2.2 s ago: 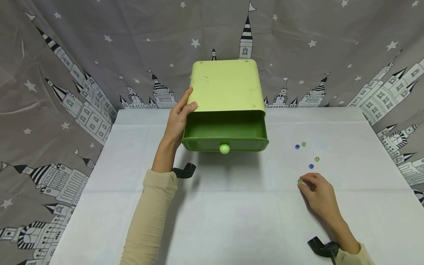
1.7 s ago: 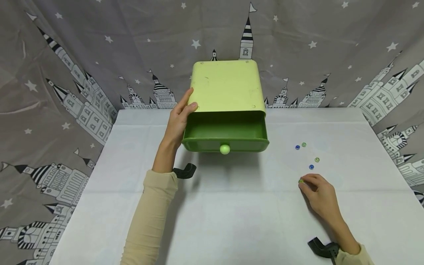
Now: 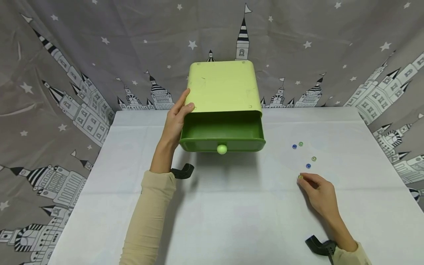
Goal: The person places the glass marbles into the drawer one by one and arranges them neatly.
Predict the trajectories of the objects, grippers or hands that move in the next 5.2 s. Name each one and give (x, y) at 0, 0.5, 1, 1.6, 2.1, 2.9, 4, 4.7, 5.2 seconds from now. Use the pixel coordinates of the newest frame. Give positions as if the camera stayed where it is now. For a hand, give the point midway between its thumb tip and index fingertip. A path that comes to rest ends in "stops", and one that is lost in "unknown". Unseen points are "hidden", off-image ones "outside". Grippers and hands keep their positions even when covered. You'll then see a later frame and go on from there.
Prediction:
yellow-green glass marble: (300, 177) (303, 173) (309, 164) (306, 150) (285, 141) (246, 123) hidden hidden hidden
right hand: (291, 177) (294, 175) (299, 164) (297, 151) (276, 143) (237, 125) (233, 120) (233, 123) (242, 127)

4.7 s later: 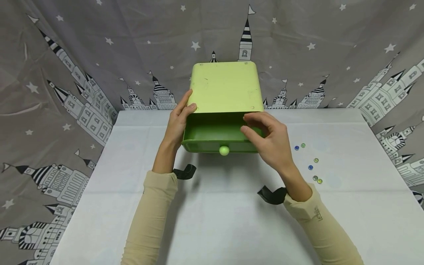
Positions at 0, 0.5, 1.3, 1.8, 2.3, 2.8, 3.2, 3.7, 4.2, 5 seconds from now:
right hand: (236, 125) (245, 128) (285, 142) (299, 156) (306, 165) (305, 169) (306, 173) stops

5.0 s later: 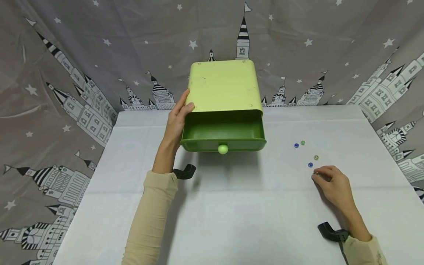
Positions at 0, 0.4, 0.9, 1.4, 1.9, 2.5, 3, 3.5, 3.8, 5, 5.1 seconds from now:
clear gray glass marble: (316, 173) (316, 172) (317, 168) (316, 165) (314, 152) (293, 142) (273, 135) (257, 127) (252, 124) hidden hidden
right hand: (306, 174) (306, 172) (308, 169) (309, 165) (303, 154) (283, 145) (264, 139) (248, 130) (243, 128) (233, 121) (233, 122)

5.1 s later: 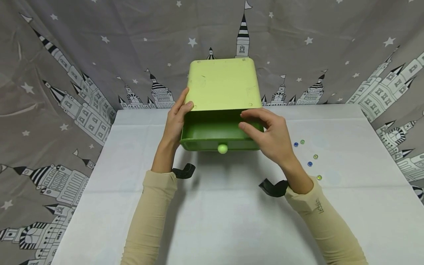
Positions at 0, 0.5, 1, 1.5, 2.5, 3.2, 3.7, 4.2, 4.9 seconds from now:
right hand: (233, 121) (237, 122) (248, 121) (265, 125) (296, 141) (307, 150) (304, 158) (302, 165) (302, 167)

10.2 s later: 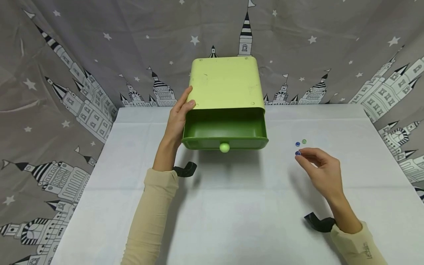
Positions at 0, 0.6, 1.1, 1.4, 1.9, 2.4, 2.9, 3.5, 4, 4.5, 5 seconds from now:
blue glass marble: (298, 153) (285, 150) (283, 137) (274, 129) (256, 118) hidden hidden hidden hidden hidden hidden
right hand: (289, 155) (277, 152) (274, 141) (265, 132) (249, 122) (249, 121) (254, 123) (261, 125) (274, 132) (287, 139) (301, 147)

